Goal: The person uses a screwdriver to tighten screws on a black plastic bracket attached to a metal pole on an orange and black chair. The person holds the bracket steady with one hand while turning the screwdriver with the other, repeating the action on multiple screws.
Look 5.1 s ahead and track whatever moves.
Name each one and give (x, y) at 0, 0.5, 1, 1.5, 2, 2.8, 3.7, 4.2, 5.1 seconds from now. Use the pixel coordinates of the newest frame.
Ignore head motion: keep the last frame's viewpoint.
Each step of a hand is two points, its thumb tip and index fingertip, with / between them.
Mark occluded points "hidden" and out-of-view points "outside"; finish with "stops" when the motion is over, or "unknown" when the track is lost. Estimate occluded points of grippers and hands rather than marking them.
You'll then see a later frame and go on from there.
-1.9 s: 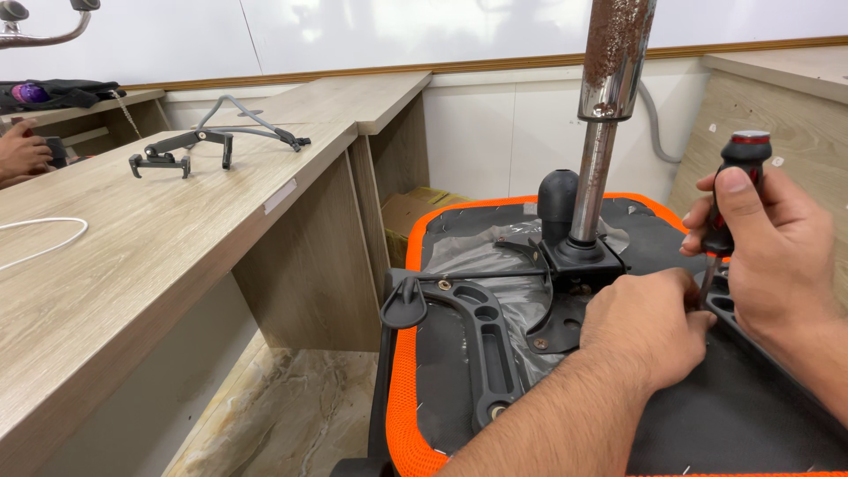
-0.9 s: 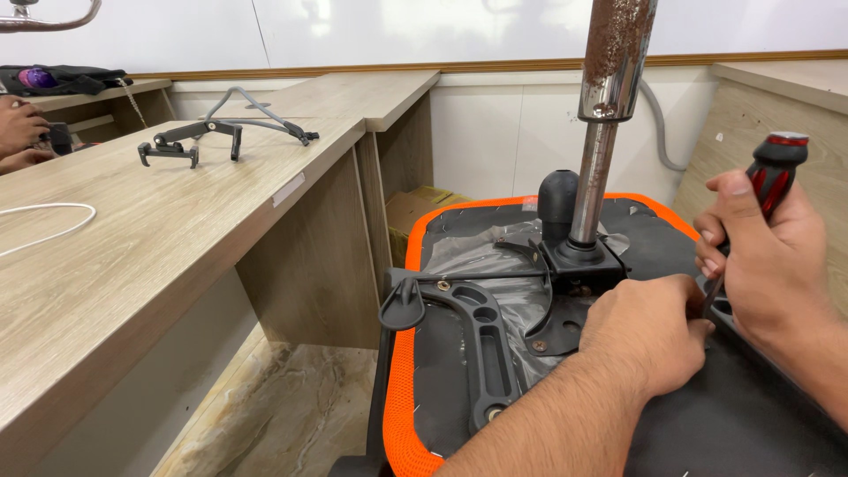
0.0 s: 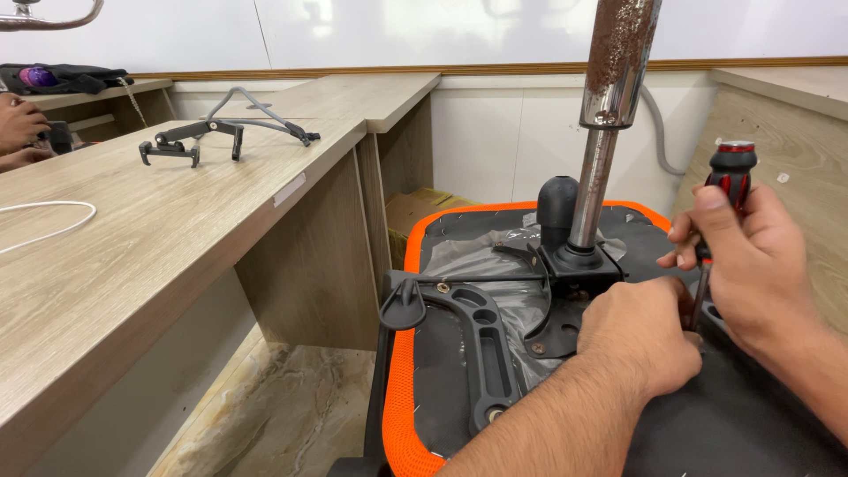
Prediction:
right hand: (709, 190)/(699, 200) (716, 191)/(689, 197) (707, 194)/(696, 204) (704, 194)/(698, 199) (737, 188)/(713, 194) (742, 184)/(720, 184) (724, 192)/(713, 191) (719, 190)/(722, 198) (716, 191)/(706, 191)

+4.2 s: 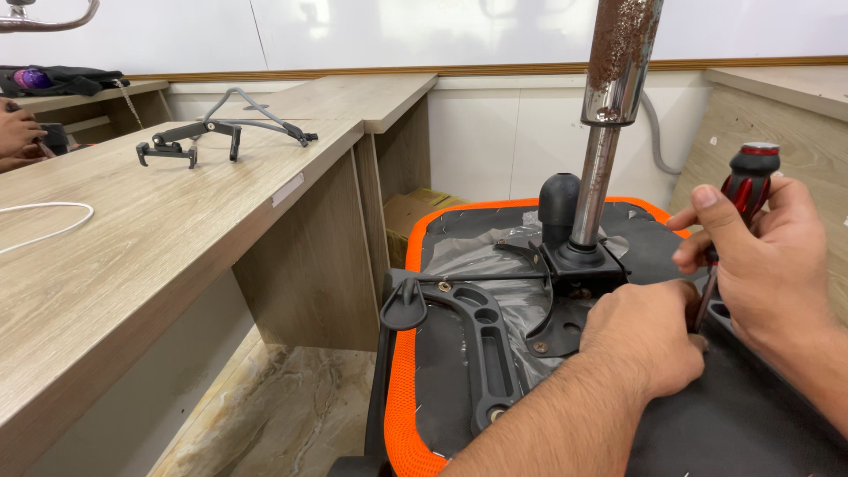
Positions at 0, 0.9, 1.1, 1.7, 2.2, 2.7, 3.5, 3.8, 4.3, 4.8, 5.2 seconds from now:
red and black screwdriver: (723, 240) (713, 241) (710, 240) (702, 242) (712, 244) (718, 243) (722, 245) (709, 246) stops
left hand: (699, 352)/(691, 322) (695, 351)/(686, 320) (701, 351)/(685, 323) (692, 350)/(679, 322) (693, 350)/(678, 322) (698, 351)/(685, 322) (697, 351)/(684, 321) (690, 353)/(680, 318) (695, 352)/(677, 319) stops
right hand: (720, 188)/(723, 195) (717, 188)/(707, 189) (710, 193)/(708, 193) (712, 191)/(693, 193) (708, 192)/(705, 196) (711, 193)/(725, 194) (723, 190)/(717, 198) (720, 190)/(706, 196) (706, 194)/(695, 199) (709, 192)/(701, 196) (736, 182)/(682, 210)

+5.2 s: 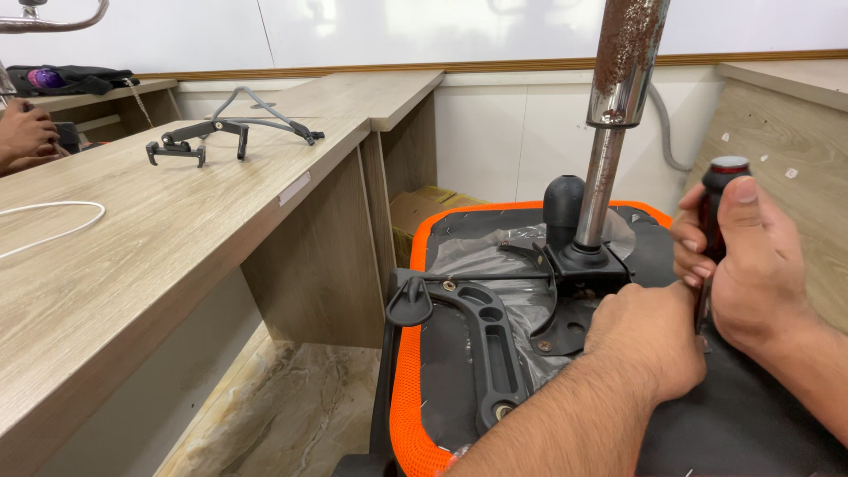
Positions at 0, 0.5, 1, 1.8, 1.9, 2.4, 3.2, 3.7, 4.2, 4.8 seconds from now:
red and black screwdriver: (714, 246) (708, 240) (714, 242) (730, 243) (733, 243) (727, 243) (726, 238) (721, 239) (726, 237) (728, 235)
left hand: (700, 352)/(680, 318) (704, 348)/(684, 314) (700, 348)/(683, 313) (714, 337)/(693, 321) (713, 335)/(697, 319) (706, 333)/(695, 322) (709, 328)/(698, 317) (710, 326)/(692, 313) (708, 334)/(694, 322) (706, 328)/(700, 318)
right hand: (747, 179)/(692, 207) (740, 159)/(692, 183) (758, 135)/(699, 186) (793, 164)/(715, 202) (789, 165)/(718, 206) (686, 211)/(698, 221) (690, 221)/(700, 216) stops

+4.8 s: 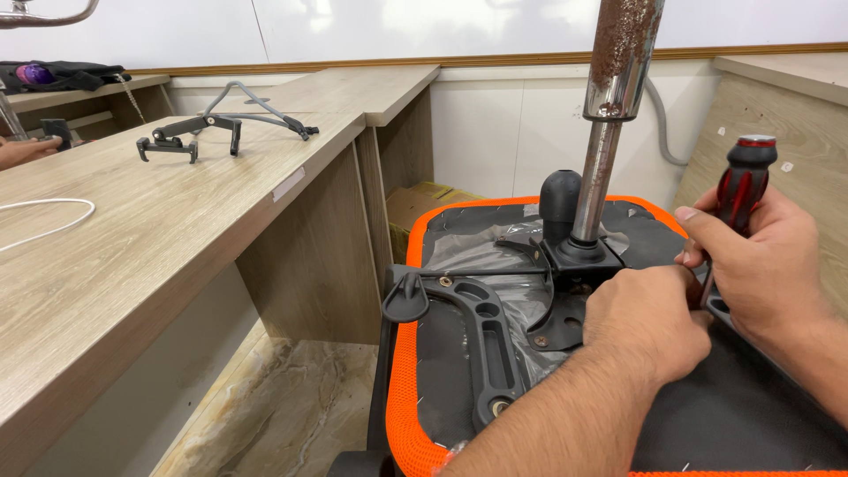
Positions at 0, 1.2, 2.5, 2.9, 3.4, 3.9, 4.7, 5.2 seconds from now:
left hand: (703, 324)/(697, 314) (704, 330)/(692, 315) (705, 326)/(688, 305) (703, 337)/(687, 312) (701, 346)/(683, 311) (694, 342)/(688, 317) (709, 326)/(694, 310) (709, 331)/(695, 311)
right hand: (684, 214)/(699, 211) (685, 214)/(698, 207) (686, 214)/(698, 206) (719, 182)/(729, 174) (750, 172)/(734, 176) (733, 174)/(733, 180) (736, 176)/(737, 179) (740, 169)/(741, 175)

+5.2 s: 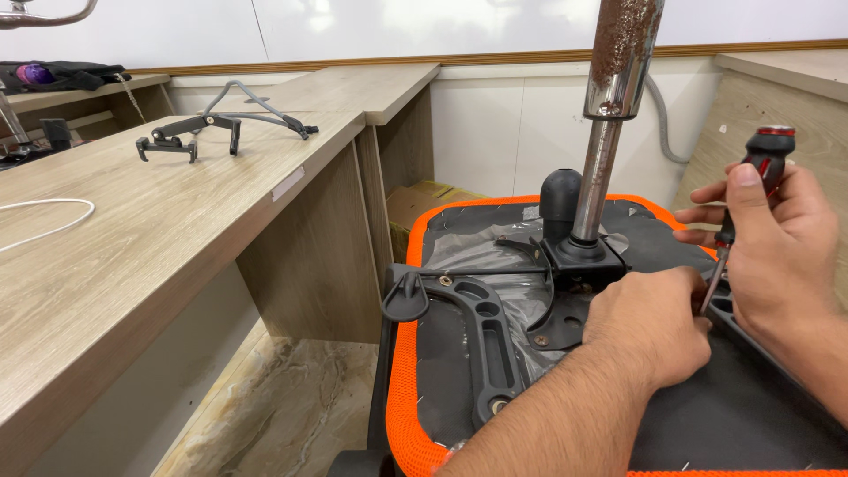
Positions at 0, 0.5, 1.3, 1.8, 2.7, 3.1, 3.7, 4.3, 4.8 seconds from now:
left hand: (709, 332)/(695, 311) (705, 344)/(688, 317) (709, 333)/(691, 317) (715, 315)/(706, 305) (731, 318)/(721, 303) (725, 311)/(708, 297) (723, 308)/(708, 300) (719, 310)/(708, 297) (717, 313)/(701, 302)
right hand: (739, 171)/(741, 177) (743, 174)/(741, 177) (734, 176)/(725, 190) (695, 200)/(707, 203) (697, 200)/(715, 205) (702, 199)/(717, 201) (700, 200)/(710, 197) (694, 205)/(715, 195) (691, 206)/(713, 197)

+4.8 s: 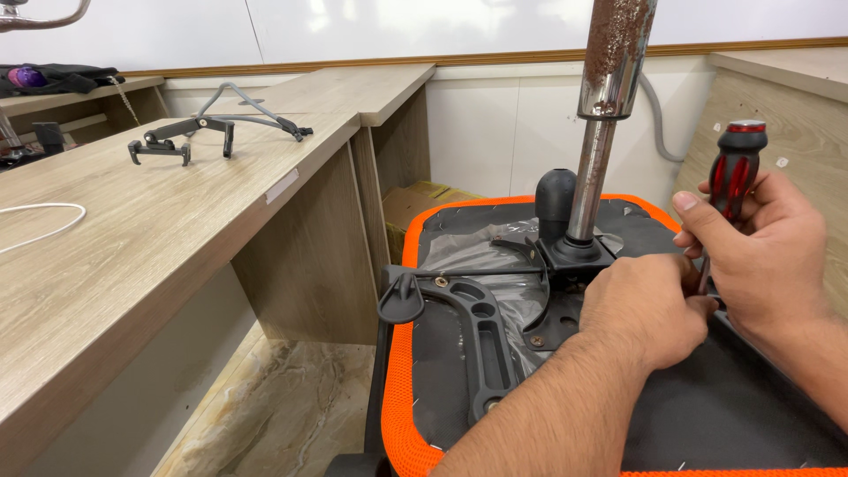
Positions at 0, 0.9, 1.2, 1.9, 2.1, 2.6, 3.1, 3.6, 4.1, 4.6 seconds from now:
red and black screwdriver: (721, 216) (728, 225) (752, 222) (745, 230) (729, 216) (707, 220) (682, 235) (686, 240) (684, 238) (697, 230)
left hand: (711, 310)/(695, 299) (684, 339)/(680, 315) (673, 327)/(683, 299) (602, 245)/(587, 232) (596, 245)/(583, 229) (572, 224)/(555, 219) (564, 229)/(549, 217) (567, 239)/(552, 222) stops
right hand: (685, 203)/(707, 194) (716, 188)/(714, 190) (766, 172)/(756, 176) (776, 164)/(740, 205) (752, 167)/(734, 204) (712, 189)/(709, 207) (678, 217)/(676, 228) (688, 218)/(688, 234) (682, 215)/(682, 237) (709, 200)/(703, 224)

